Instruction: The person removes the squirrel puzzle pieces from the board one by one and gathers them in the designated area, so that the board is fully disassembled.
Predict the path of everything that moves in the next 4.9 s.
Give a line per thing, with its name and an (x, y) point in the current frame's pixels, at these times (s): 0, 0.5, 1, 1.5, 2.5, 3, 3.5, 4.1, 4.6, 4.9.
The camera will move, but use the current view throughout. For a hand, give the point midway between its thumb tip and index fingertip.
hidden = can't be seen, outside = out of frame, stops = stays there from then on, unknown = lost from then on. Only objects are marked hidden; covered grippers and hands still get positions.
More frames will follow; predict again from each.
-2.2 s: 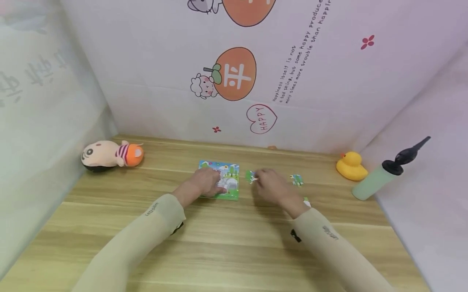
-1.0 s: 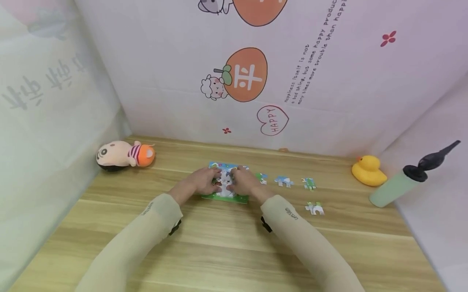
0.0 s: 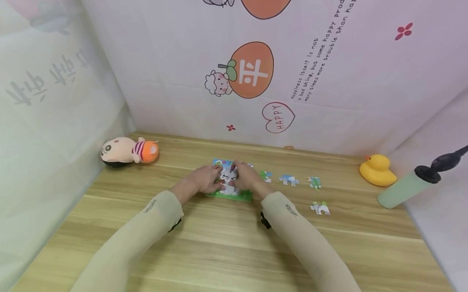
white squirrel face puzzle piece: (229, 177) (229, 175) (232, 172) (268, 172) (293, 205) stops
right hand: (234, 177) (234, 175) (238, 167) (273, 164) (296, 199) (295, 199) (296, 200) (247, 182) (227, 181) (225, 183)

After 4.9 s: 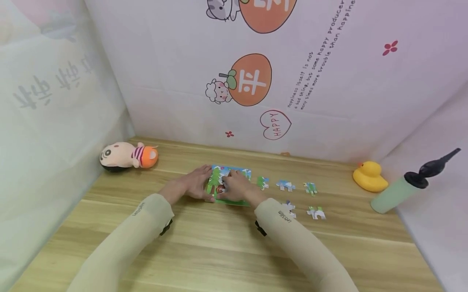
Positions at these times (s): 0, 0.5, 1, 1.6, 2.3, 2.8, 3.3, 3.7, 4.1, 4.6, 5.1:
green and white edge puzzle piece: (214, 180) (214, 180) (216, 178) (217, 177) (258, 178) (262, 200) (263, 201) stops
right hand: (223, 188) (224, 185) (223, 183) (226, 180) (264, 178) (271, 199) (271, 201) (270, 200) (255, 189) (245, 192) (244, 192)

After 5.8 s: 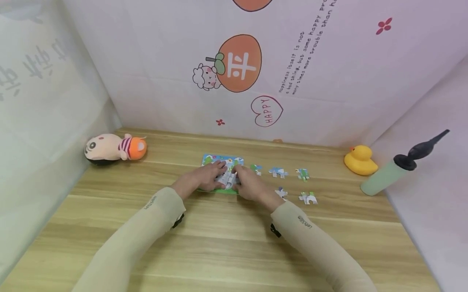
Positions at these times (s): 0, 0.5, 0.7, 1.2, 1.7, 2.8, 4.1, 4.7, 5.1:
green corner puzzle piece with white tail: (234, 182) (254, 177) (276, 182) (313, 221) (316, 226) stops
right hand: (236, 180) (254, 176) (277, 183) (314, 216) (317, 222) (310, 211) (227, 182) stops

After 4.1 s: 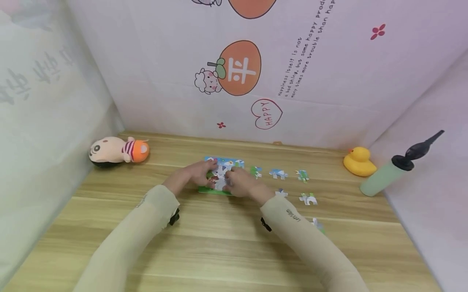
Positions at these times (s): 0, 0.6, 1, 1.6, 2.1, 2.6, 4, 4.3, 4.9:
gray-white squirrel body puzzle piece: (222, 186) (222, 185) (221, 185) (222, 182) (258, 181) (280, 221) (283, 226) stops
right hand: (228, 184) (230, 187) (229, 186) (229, 180) (266, 181) (290, 219) (261, 196) (231, 184) (217, 184)

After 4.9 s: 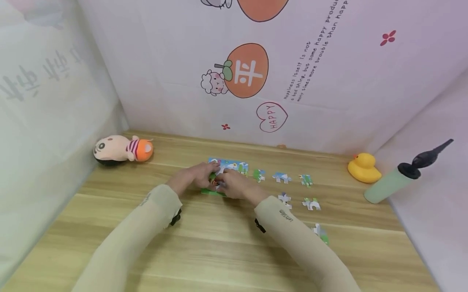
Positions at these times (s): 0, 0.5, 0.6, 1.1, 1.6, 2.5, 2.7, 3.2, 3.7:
green corner puzzle piece with brown basket: (211, 188) (211, 187) (211, 187) (210, 186) (214, 185) (257, 220) stops
left hand: (224, 178) (216, 176) stops
right hand: (220, 186) (219, 188) (218, 188) (219, 186) (227, 180) (263, 217) stops

